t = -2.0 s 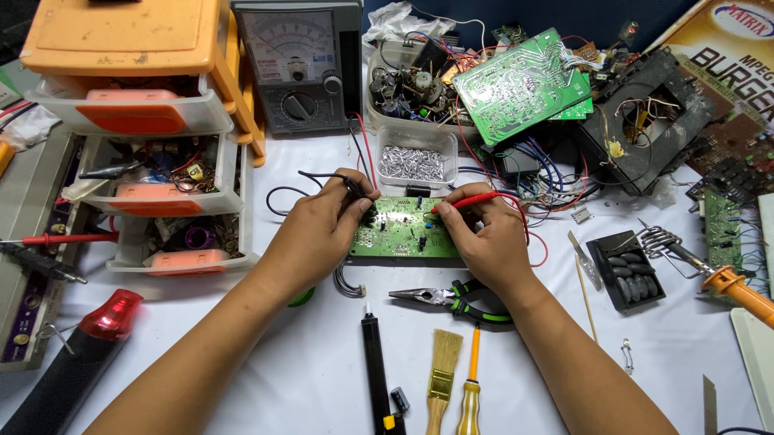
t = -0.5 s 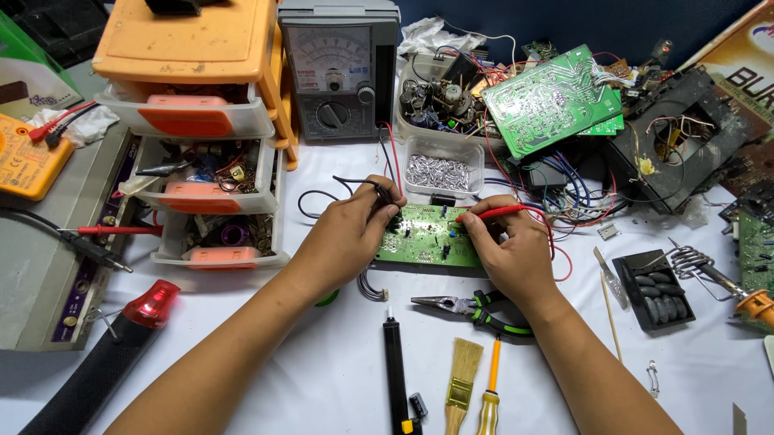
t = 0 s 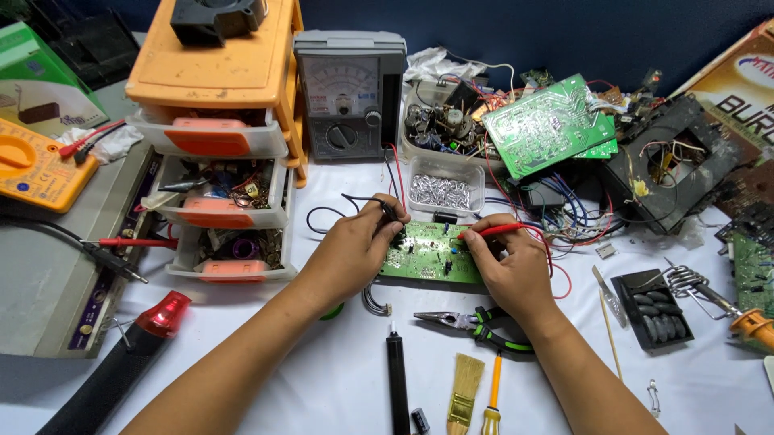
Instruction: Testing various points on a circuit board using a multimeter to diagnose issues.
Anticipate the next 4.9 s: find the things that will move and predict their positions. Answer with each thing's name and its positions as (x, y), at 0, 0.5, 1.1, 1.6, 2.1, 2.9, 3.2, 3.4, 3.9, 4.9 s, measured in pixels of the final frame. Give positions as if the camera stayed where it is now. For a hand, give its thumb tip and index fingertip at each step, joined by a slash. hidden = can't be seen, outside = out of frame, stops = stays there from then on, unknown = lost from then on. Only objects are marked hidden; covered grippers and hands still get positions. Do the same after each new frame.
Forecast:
red multimeter probe: (495, 230) (494, 229) (499, 226) (531, 214) (523, 219) (523, 219) (523, 219) (524, 218) (575, 203) (535, 251)
right hand: (466, 232)/(472, 229) (467, 232)/(472, 227) (477, 226)/(481, 225) (506, 217)/(509, 214) (500, 223)/(504, 220) (501, 223)/(505, 220) (502, 223)/(506, 219) (503, 222)/(506, 219) (548, 209)/(553, 203) (512, 251)/(518, 248)

